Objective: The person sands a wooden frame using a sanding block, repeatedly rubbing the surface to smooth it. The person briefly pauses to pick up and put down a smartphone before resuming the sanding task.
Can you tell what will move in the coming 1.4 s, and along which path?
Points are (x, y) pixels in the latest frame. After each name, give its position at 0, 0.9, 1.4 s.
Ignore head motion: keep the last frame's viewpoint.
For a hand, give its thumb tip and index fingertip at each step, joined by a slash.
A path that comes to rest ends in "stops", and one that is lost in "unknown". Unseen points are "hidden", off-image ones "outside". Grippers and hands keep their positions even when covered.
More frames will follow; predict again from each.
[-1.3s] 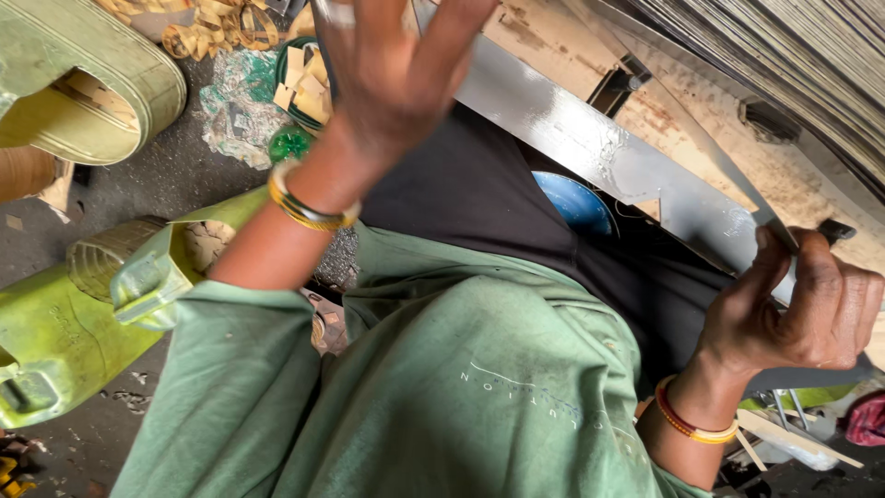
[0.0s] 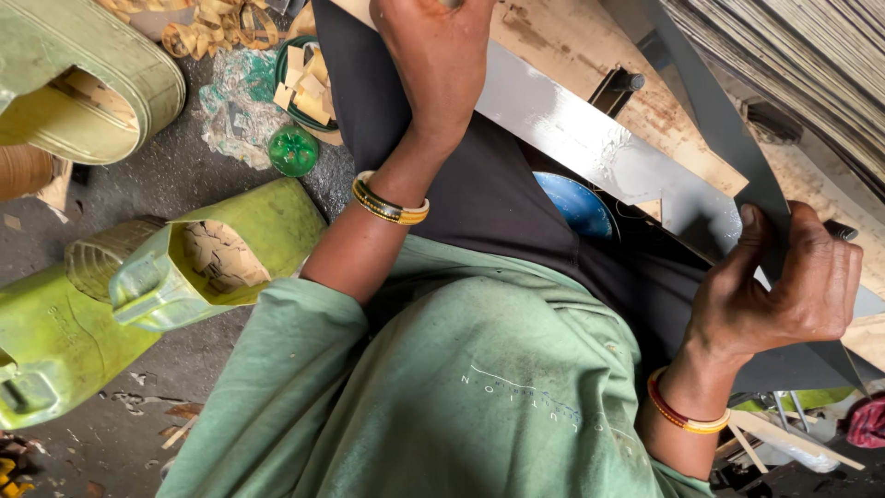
thin grey metal strip: (696, 86) (688, 65) hidden
left hand: outside outside/(447, 15) outside
right hand: (748, 226)/(787, 216) (804, 188)/(824, 170) (863, 173)/(875, 198)

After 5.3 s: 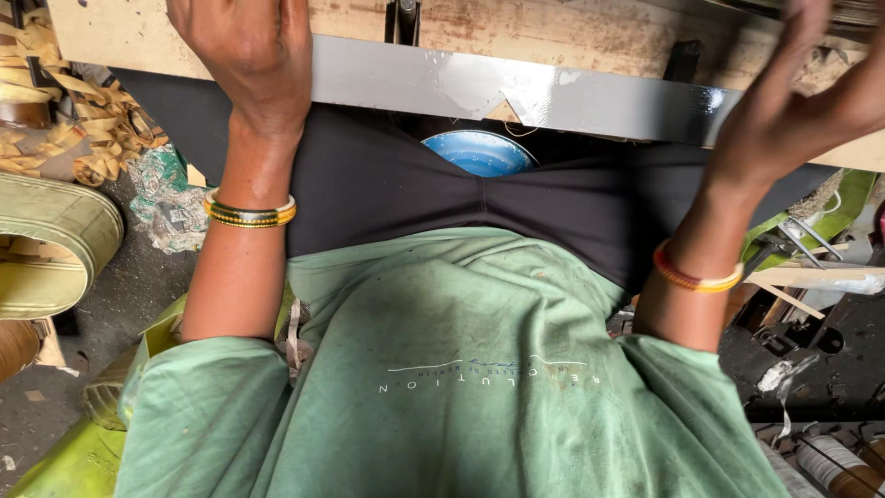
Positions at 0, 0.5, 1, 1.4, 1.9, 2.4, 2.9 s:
thin grey metal strip: (506, 82) (506, 82) (506, 82) (501, 86) (506, 82) (561, 87) (691, 30)
right hand: (819, 3)/outside (760, 13)/(753, 44) (745, 35)/(745, 34) (518, 127)/(556, 71) (524, 116)/(567, 65) (674, 137)/(688, 104) (817, 93)/outside

